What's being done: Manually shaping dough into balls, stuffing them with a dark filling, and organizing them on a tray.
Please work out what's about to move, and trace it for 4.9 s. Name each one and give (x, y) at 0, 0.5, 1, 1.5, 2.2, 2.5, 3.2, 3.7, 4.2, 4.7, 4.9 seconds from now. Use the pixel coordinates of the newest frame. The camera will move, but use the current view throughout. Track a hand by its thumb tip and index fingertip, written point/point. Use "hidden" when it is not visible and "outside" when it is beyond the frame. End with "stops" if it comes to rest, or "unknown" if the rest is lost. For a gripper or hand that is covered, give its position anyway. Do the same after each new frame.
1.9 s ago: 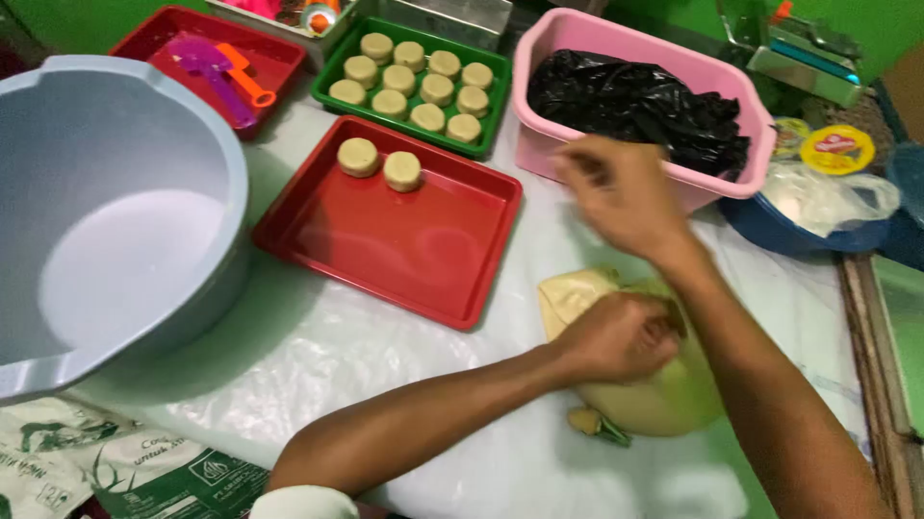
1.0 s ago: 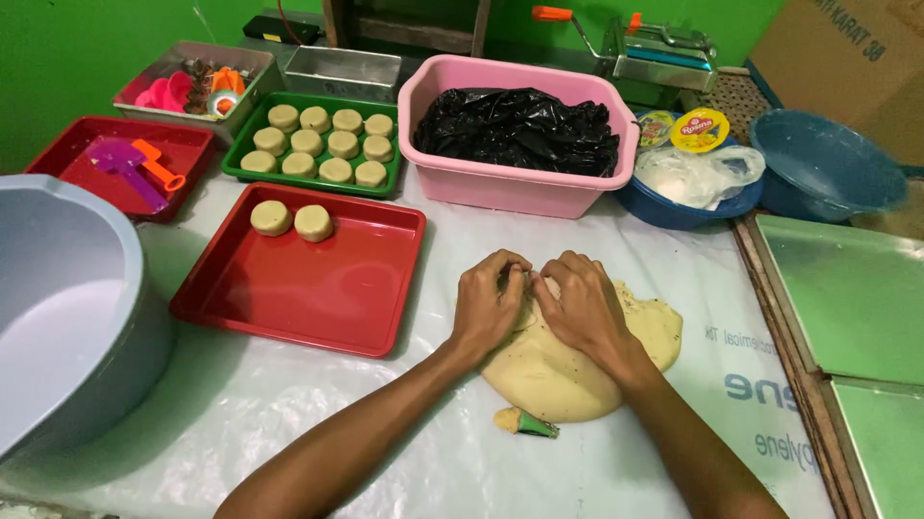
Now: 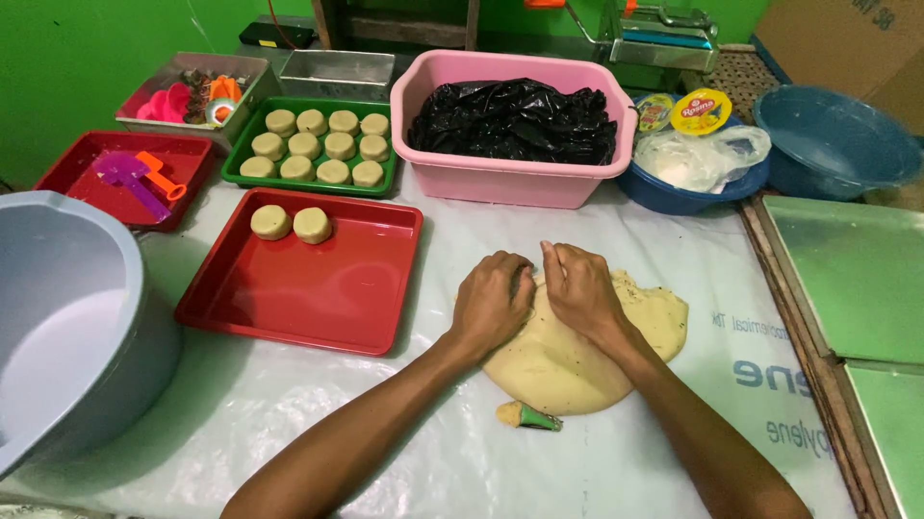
small piece of pale yellow dough: hidden (581, 264) (622, 264) (596, 257) (526, 282) (514, 290) (526, 279) (519, 281) (524, 296) stops
left hand: (525, 274)/(529, 272) (528, 277)/(531, 276) (527, 279)/(530, 275) (531, 260)/(541, 238) (557, 263)/(563, 277) (551, 266)/(536, 312) (564, 283)/(551, 291) (547, 269)/(555, 287) (543, 258)/(547, 308) (552, 270)/(539, 318) (552, 269)/(539, 318)
right hand: (545, 247)/(556, 281) (590, 222)/(575, 266) (628, 208)/(630, 252) (622, 238)/(599, 237) (578, 270)/(573, 232) (599, 316)/(603, 293) (543, 294)/(536, 279) (568, 272)/(569, 240) (563, 277)/(561, 283) (579, 290)/(571, 278) (579, 295)/(567, 281)

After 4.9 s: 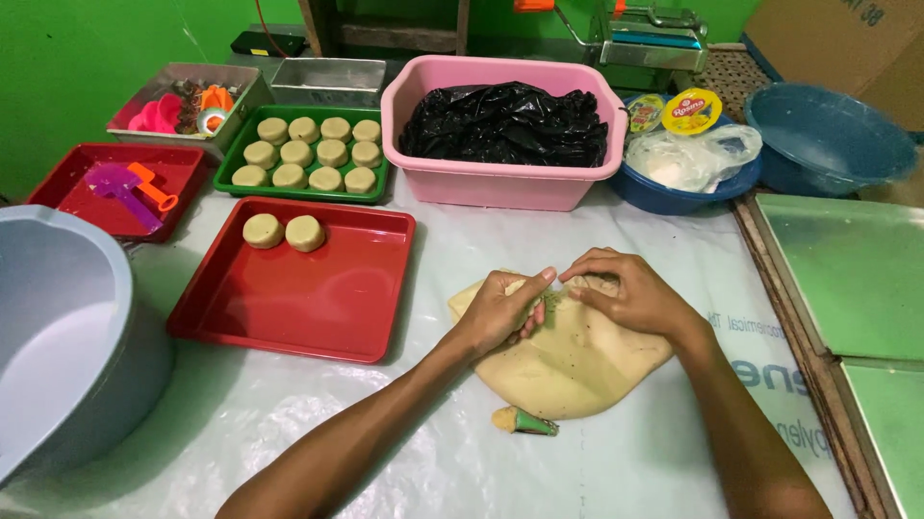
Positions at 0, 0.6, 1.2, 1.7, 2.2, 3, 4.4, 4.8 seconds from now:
left hand: (551, 271)/(539, 320) (550, 269)/(541, 318) (543, 260)/(550, 288) (554, 277)/(553, 290) (545, 274)/(555, 285) (542, 282)/(561, 281) (554, 277)/(536, 306) (541, 261)/(537, 306)
right hand: (579, 296)/(566, 282) (572, 280)/(569, 272) (577, 253)/(581, 238) (546, 278)/(540, 271) (572, 257)/(557, 245) (581, 251)/(558, 251) (572, 254)/(549, 258) (566, 258)/(544, 264)

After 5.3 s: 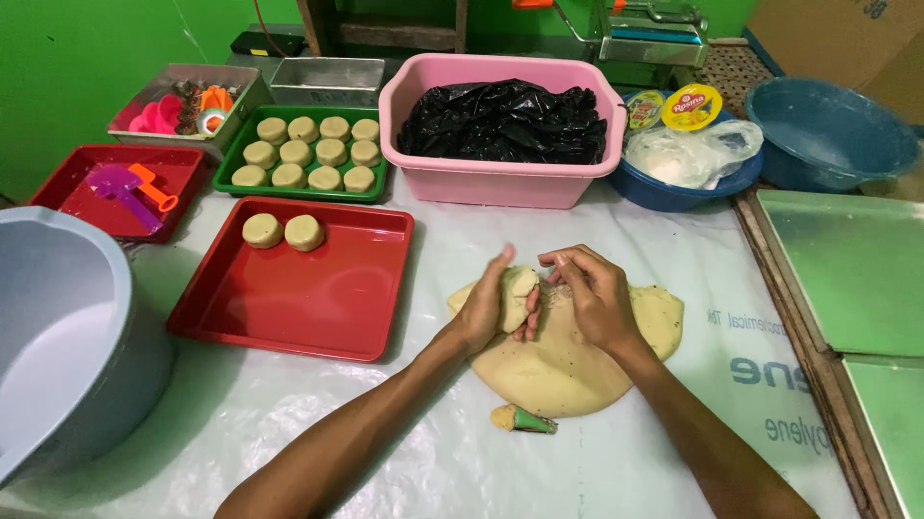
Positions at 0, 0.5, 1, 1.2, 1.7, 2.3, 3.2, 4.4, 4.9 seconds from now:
small piece of pale yellow dough: (517, 294) (518, 297) (516, 296) (519, 300) (519, 302) (515, 296) (537, 303) (508, 278) (500, 287)
left hand: (504, 241)/(534, 305) (541, 261)/(533, 303) (514, 241)/(524, 312) (542, 265)/(538, 313) (540, 274)/(537, 313) (534, 285)/(545, 265) (488, 246)/(555, 259) (546, 267)/(545, 252) (522, 247)/(521, 292)
right hand: (561, 258)/(541, 265) (560, 259)/(539, 266) (560, 259)/(539, 267) (559, 258)/(539, 269) (556, 260)/(538, 270) (557, 261)/(539, 274) (530, 303)/(537, 277) (500, 287)/(530, 222) (532, 271)/(527, 233)

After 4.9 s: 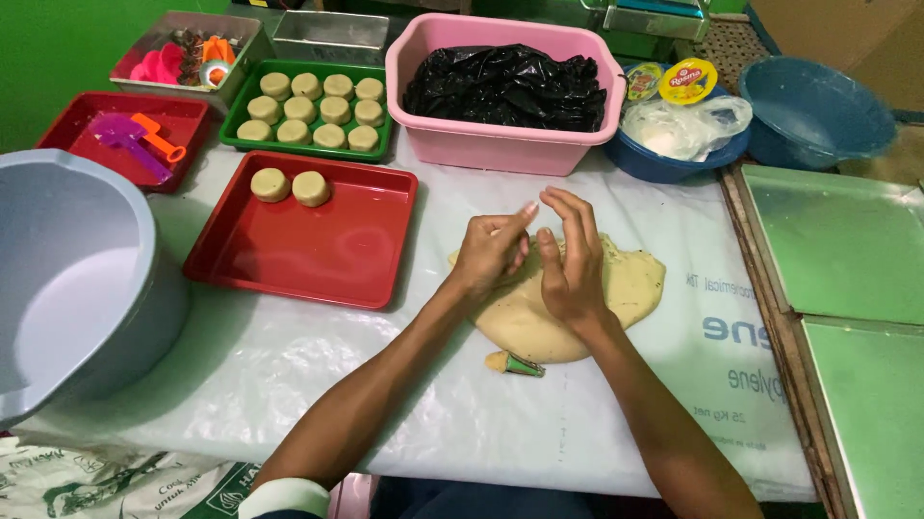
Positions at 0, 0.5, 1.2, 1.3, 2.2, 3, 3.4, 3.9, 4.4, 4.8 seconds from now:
small piece of pale yellow dough: (508, 247) (507, 241) (521, 236) (522, 236) (529, 235) (540, 273) (497, 269) (505, 268) (555, 278) (567, 275)
left hand: (531, 209)/(527, 252) (538, 209)/(531, 250) (547, 217)/(551, 230) (545, 214)/(550, 234) (508, 192)/(534, 206) (504, 275)/(503, 165) (468, 193)/(474, 139) (482, 240)/(483, 141) (573, 265)/(564, 173) (590, 303)/(557, 194)
right hand: (542, 230)/(539, 194) (538, 232)/(530, 207) (546, 228)/(538, 200) (545, 226)/(536, 199) (522, 239)/(521, 204) (551, 241)/(548, 165) (497, 310)/(493, 202) (524, 263)/(507, 206) (549, 299)/(552, 228) (640, 232)/(594, 149)

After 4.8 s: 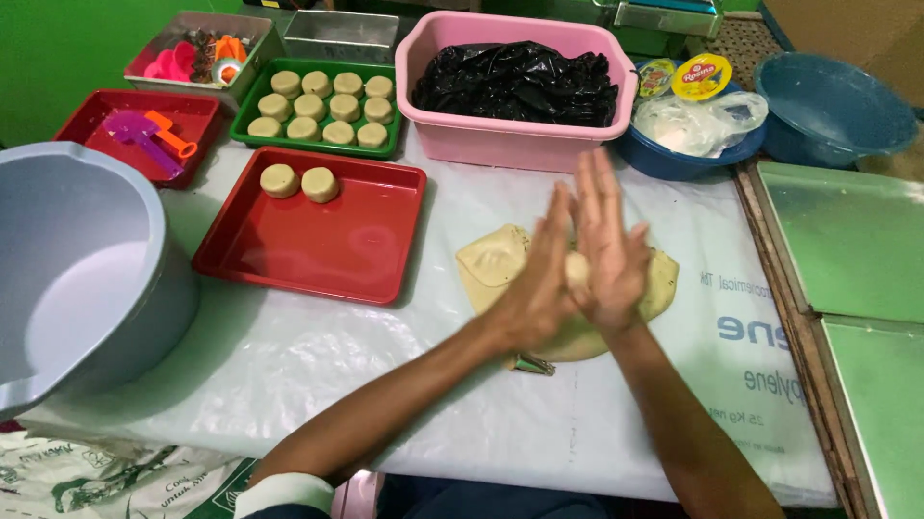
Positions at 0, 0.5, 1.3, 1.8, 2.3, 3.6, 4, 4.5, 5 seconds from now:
small piece of pale yellow dough: (576, 270) (534, 260) (589, 273) (555, 261) (537, 272) (502, 246) (523, 230) (551, 243) (533, 215)
left hand: (599, 297)/(567, 190) (549, 266)/(514, 159) (604, 352)/(594, 202) (596, 294)/(543, 169) (550, 255)/(527, 156) (487, 163)/(523, 187) (519, 185)/(521, 193) (555, 243)/(545, 188) (537, 187)/(533, 183)
right hand: (649, 226)/(603, 145) (593, 244)/(551, 178) (658, 207)/(600, 152) (625, 212)/(587, 152) (557, 253)/(544, 275) (494, 281)/(506, 205) (514, 254)/(532, 206) (524, 263)/(538, 196) (528, 238)/(570, 178)

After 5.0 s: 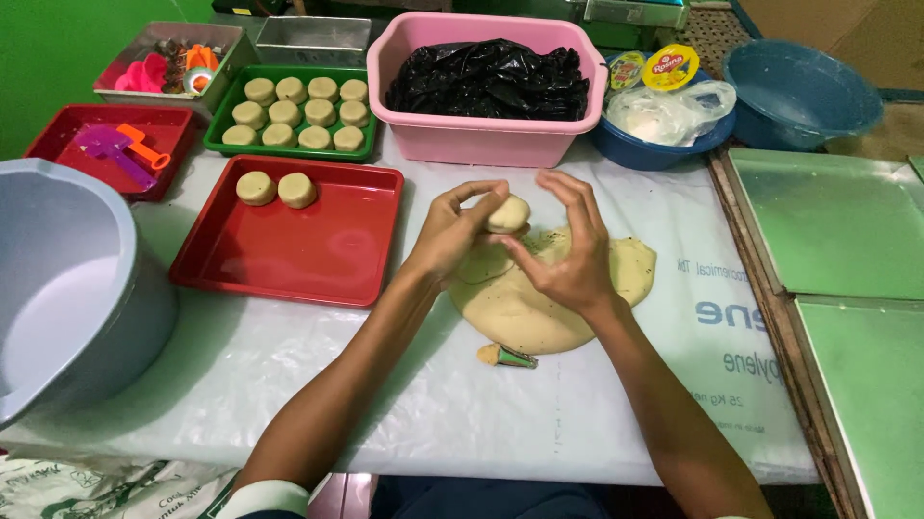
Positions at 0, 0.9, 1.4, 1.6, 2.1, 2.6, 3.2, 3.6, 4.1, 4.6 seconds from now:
small piece of pale yellow dough: (505, 215) (505, 223) (508, 224) (505, 223) (515, 220) (502, 222) (497, 229) (478, 236) (478, 231) (504, 244)
left hand: (506, 187)/(504, 183) (506, 200)/(508, 209) (502, 198)/(504, 215) (505, 199)/(507, 218) (521, 197)/(532, 214) (509, 190)/(513, 210) (521, 237)/(531, 208) (488, 192)/(496, 238) (481, 180)/(484, 242) (485, 190)/(523, 210)
right hand: (500, 238)/(536, 177) (514, 222)/(511, 216) (499, 231)/(505, 210) (505, 227)/(507, 215) (534, 209)/(531, 193) (546, 207)/(533, 192) (557, 207)/(536, 193) (552, 206)/(529, 201) (525, 228)/(509, 214) (496, 233)/(498, 207)

